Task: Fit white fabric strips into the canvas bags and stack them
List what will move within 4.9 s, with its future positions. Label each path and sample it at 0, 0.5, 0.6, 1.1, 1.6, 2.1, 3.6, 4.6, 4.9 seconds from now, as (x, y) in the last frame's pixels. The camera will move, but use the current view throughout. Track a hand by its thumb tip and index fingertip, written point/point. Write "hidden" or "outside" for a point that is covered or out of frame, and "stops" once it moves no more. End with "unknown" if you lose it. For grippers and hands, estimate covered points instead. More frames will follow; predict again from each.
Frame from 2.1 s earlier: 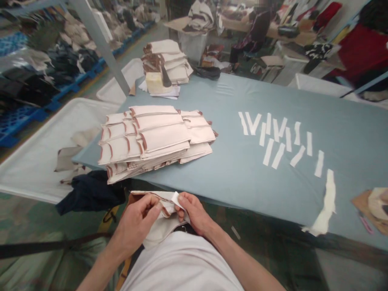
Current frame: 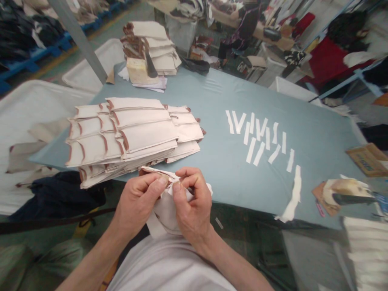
cream canvas bag with brown lining: (166, 206) (168, 207) (170, 207) (165, 202) (164, 202) (164, 203) (160, 224) (139, 256) (133, 260)
white fabric strip: (176, 187) (180, 186) (183, 185) (180, 185) (178, 185) (178, 185) (181, 226) (174, 266) (161, 266)
left hand: (168, 178)/(167, 195) (167, 177)/(166, 192) (167, 176)/(169, 189) (166, 178)/(164, 194) (166, 177)/(161, 193) (165, 175)/(162, 193) (169, 208)/(168, 219) (169, 228)/(175, 241) (149, 231)/(152, 245)
right hand: (176, 182)/(179, 193) (181, 178)/(182, 191) (185, 176)/(185, 189) (173, 178)/(177, 189) (171, 178)/(175, 188) (169, 179)/(176, 188) (173, 205)/(179, 210) (159, 245)/(161, 209) (140, 242)/(172, 227)

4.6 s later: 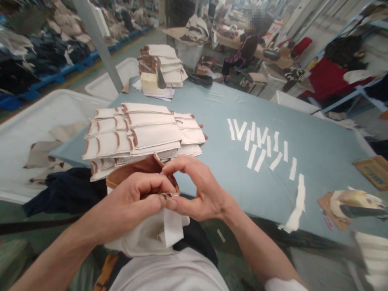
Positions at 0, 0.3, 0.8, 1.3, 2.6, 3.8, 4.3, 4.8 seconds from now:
cream canvas bag with brown lining: (145, 212) (140, 217) (149, 206) (156, 205) (166, 211) (173, 218) (175, 218) (171, 211)
white fabric strip: (173, 224) (162, 225) (163, 222) (170, 227) (172, 236) (171, 252) (170, 249) (146, 237)
left hand: (170, 198)/(174, 210) (154, 197)/(156, 209) (152, 199)/(162, 204) (157, 205)/(175, 205) (169, 213)/(166, 218) (182, 226)/(151, 232) (170, 221)/(149, 244) (141, 196)/(124, 224)
right hand: (162, 200)/(165, 182) (147, 204)/(173, 201) (152, 205)/(175, 203) (169, 203)/(172, 206) (179, 216)/(176, 223) (175, 231)/(174, 235) (186, 193)/(194, 206) (190, 193)/(194, 197)

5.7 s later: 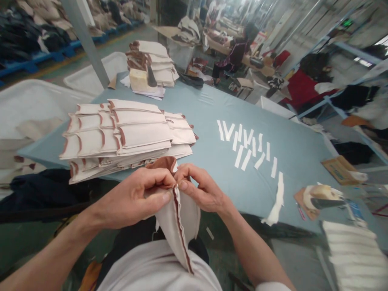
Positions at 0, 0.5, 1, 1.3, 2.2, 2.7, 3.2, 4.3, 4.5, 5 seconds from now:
cream canvas bag with brown lining: (178, 214) (173, 210) (171, 210) (169, 211) (172, 210) (170, 213) (169, 211) (171, 200) stops
white fabric strip: hidden hidden hidden hidden hidden (136, 226) (136, 220) (140, 204) (139, 205) (137, 207)
left hand: (171, 194)/(167, 202) (169, 185)/(164, 197) (165, 187)/(162, 199) (164, 191)/(163, 202) (160, 188)/(154, 197) (166, 192)/(150, 198) (151, 194)/(146, 203) (148, 184)/(160, 186) (152, 182)/(158, 184) (150, 181)/(159, 187)
right hand: (178, 185)/(182, 189) (174, 182)/(178, 188) (171, 184)/(171, 188) (173, 182)/(169, 191) (172, 182)/(174, 189) (153, 204)/(170, 196) (152, 203)/(166, 199) (161, 181)/(166, 185) (169, 187)/(170, 190) (170, 186)/(171, 188)

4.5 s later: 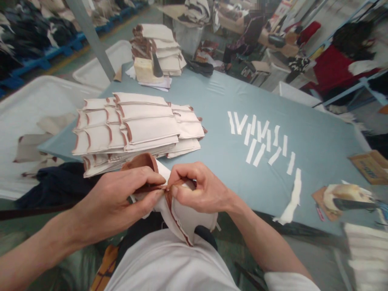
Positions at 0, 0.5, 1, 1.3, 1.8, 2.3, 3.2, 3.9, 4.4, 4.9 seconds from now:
cream canvas bag with brown lining: (178, 207) (179, 208) (169, 205) (167, 204) (162, 208) (165, 209) (181, 201) (187, 202) (184, 203) (185, 205)
white fabric strip: (144, 210) (142, 212) (140, 214) (135, 207) (127, 196) (120, 186) hidden hidden hidden hidden
right hand: (175, 192)/(177, 195) (177, 189)/(178, 192) (179, 193)/(178, 198) (179, 192)/(176, 198) (172, 196)/(171, 202) (167, 203)/(172, 203) (195, 194)/(203, 189) (180, 182)/(191, 181) (176, 187)/(186, 183) (181, 181)/(187, 187)

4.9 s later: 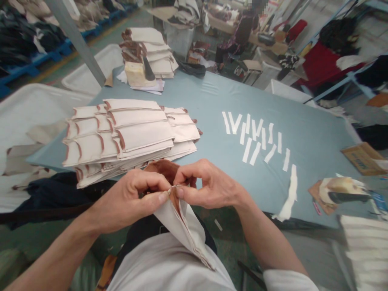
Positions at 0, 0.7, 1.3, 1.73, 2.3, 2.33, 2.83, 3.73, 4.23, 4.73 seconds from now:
cream canvas bag with brown lining: (179, 217) (172, 223) (173, 238) (175, 244) (175, 250) (175, 251) (182, 252) (198, 249) (191, 243) (185, 238)
left hand: (171, 193)/(167, 209) (158, 197)/(153, 217) (170, 215)/(150, 234) (155, 218)/(151, 237) (149, 209)/(152, 227) (150, 208)/(152, 226) (164, 218)/(169, 223) (175, 205)/(184, 205) (177, 202)/(166, 228) (187, 205)/(175, 231)
right hand: (174, 192)/(181, 197) (166, 200)/(177, 203) (152, 224)/(179, 212) (164, 226)/(173, 224) (171, 213)/(178, 218) (170, 214)/(178, 218) (174, 231)/(188, 228) (178, 215)/(195, 214) (177, 229)/(198, 213) (181, 220)/(190, 214)

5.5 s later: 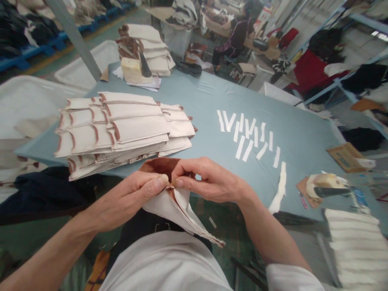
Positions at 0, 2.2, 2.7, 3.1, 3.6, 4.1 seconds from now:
cream canvas bag with brown lining: (173, 205) hidden hidden hidden (183, 179) (205, 190)
white fabric strip: (240, 147) (240, 147) (242, 143) (237, 142) (222, 138) (198, 159)
right hand: (171, 185)/(178, 189) (216, 163)/(216, 164) (235, 155)/(238, 155) unknown

